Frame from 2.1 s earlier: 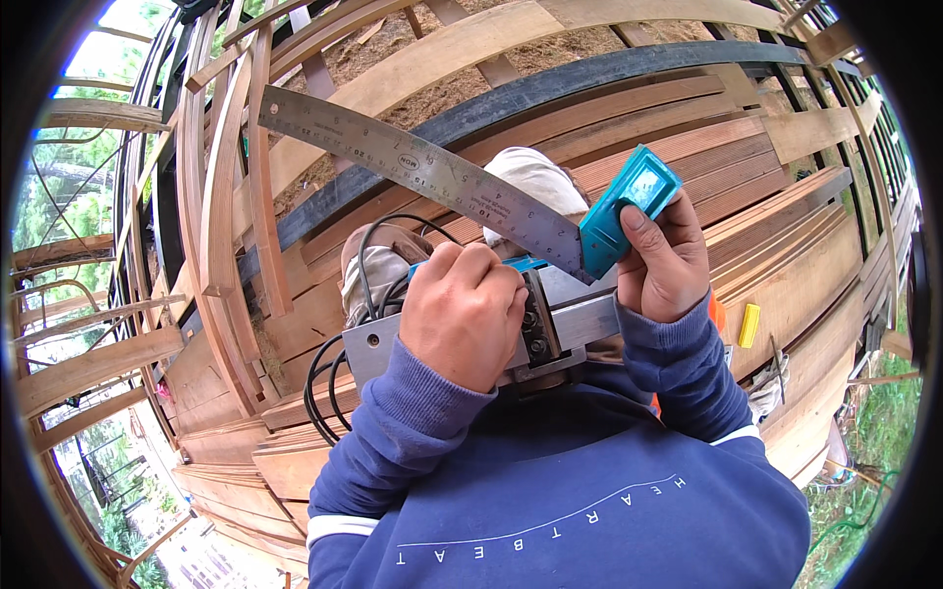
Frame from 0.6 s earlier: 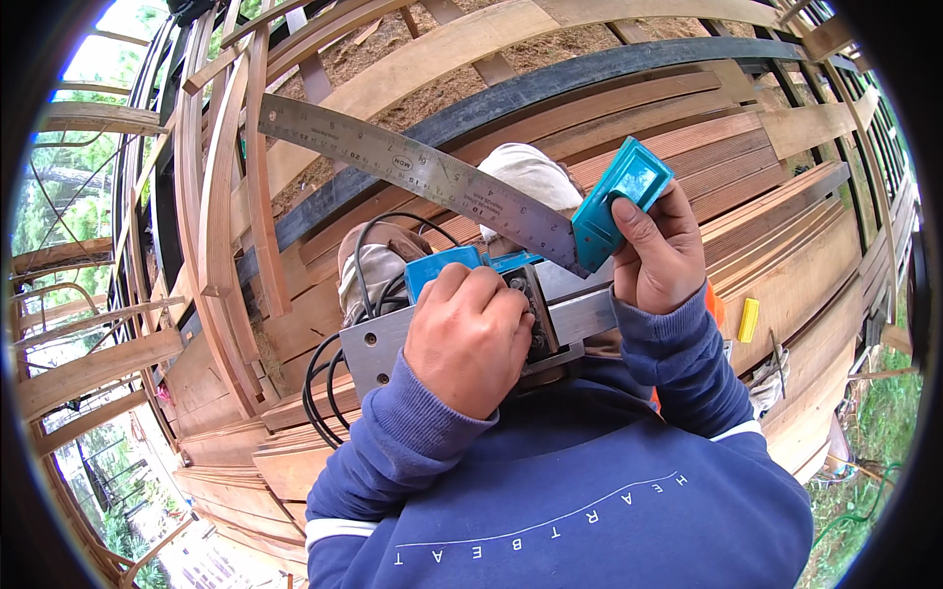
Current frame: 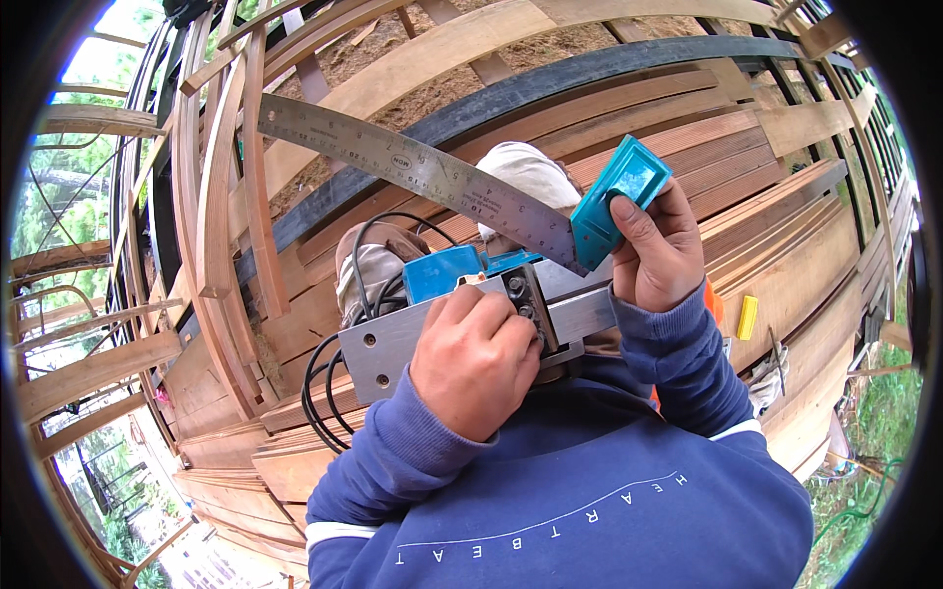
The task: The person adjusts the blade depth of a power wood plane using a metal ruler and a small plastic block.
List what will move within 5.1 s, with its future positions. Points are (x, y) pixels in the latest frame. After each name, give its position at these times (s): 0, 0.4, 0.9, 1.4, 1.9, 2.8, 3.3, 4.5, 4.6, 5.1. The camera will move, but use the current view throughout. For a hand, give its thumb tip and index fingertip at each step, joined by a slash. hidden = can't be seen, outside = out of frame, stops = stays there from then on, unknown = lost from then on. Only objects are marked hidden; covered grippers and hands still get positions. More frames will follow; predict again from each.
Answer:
metal try square with teal handle: (454, 183) (454, 182) (455, 181) (457, 183) (449, 177) (392, 249) (389, 260) stops
blue and silver electric planer: (486, 314) (486, 313) (499, 317) (510, 320) (481, 312) (454, 294) stops
left hand: (527, 345)/(526, 339) (527, 347)/(527, 339) (506, 301)/(499, 289) (510, 288)/(507, 278) (516, 385)/(516, 340) (510, 377)/(531, 350) (507, 370)/(520, 344) stops
right hand: (620, 207)/(630, 172) (623, 204)/(632, 169) (622, 206)/(631, 172) (621, 205)/(631, 173) (617, 200)/(627, 168) (502, 179)/(496, 154) (475, 177)/(464, 156) stops

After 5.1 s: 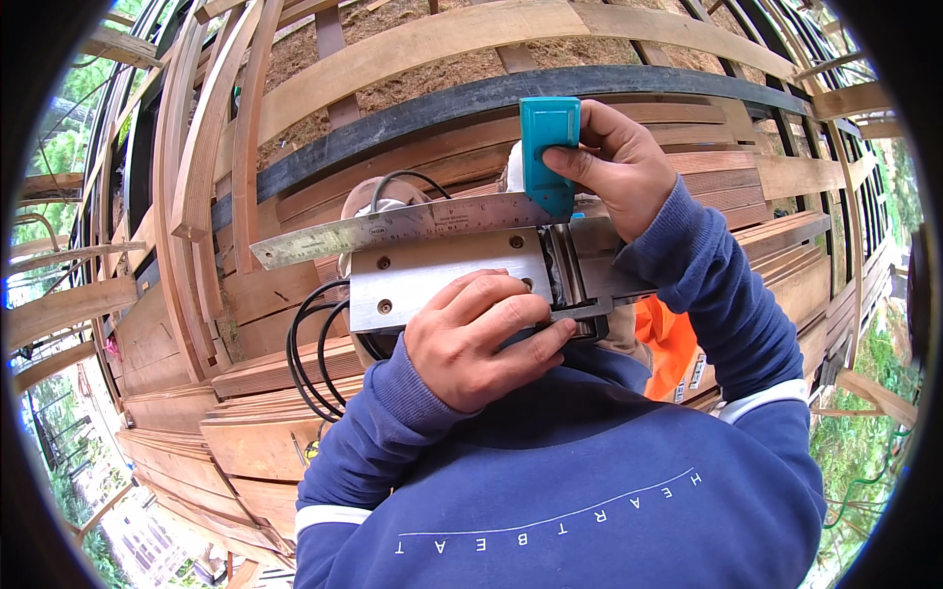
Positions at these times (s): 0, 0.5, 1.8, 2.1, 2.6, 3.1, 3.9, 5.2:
metal try square with teal handle: (434, 218) (434, 219) (459, 265) (460, 270) (455, 277) (459, 277) (464, 275) (452, 256)

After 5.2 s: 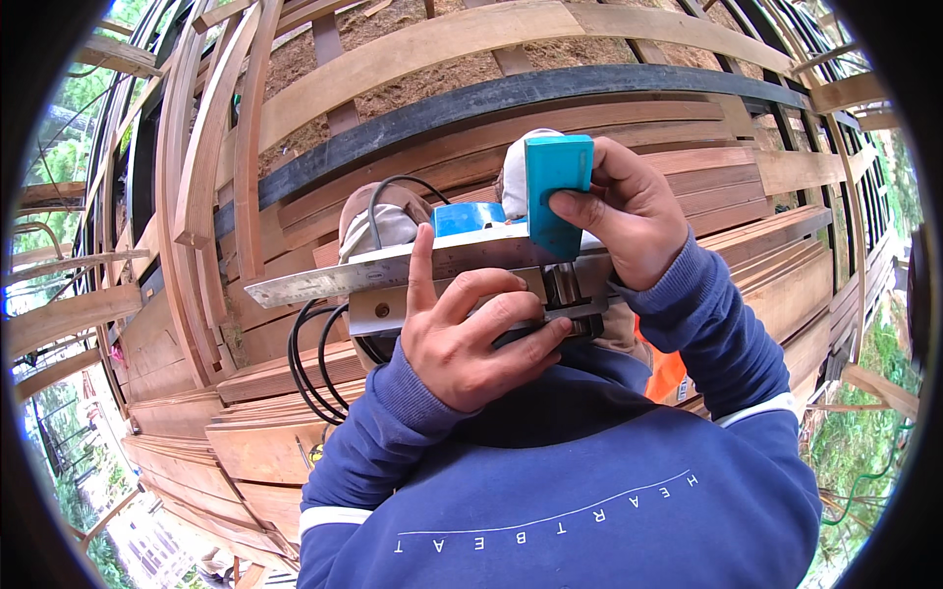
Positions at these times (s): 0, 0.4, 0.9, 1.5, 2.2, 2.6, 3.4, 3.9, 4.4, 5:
metal try square with teal handle: (445, 256) (446, 258) (448, 259) (423, 171) (414, 203) (420, 211) stops
blue and silver electric planer: (486, 264) (486, 265) (487, 266) (469, 242) (474, 251) stops
left hand: (536, 352)/(567, 324) (536, 353)/(567, 323) (535, 353)/(567, 325) (527, 315)/(527, 276) (543, 327)/(549, 282) (547, 330)/(554, 288) (549, 329)/(556, 289) (547, 330)/(555, 289) (549, 329)/(554, 287) (547, 336)/(552, 257)

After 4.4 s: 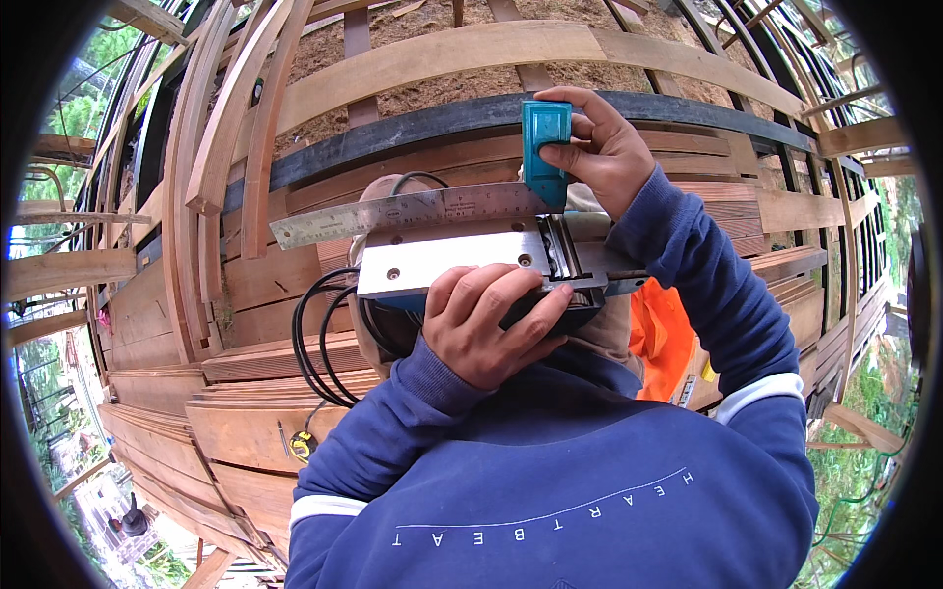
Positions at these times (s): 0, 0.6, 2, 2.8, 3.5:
metal try square with teal handle: (438, 205) (438, 207) hidden (462, 154) (484, 164)
blue and silver electric planer: (494, 256) (493, 250) hidden (502, 270) (511, 281)
left hand: (554, 333)/(567, 291) (552, 339)/(567, 263) unknown

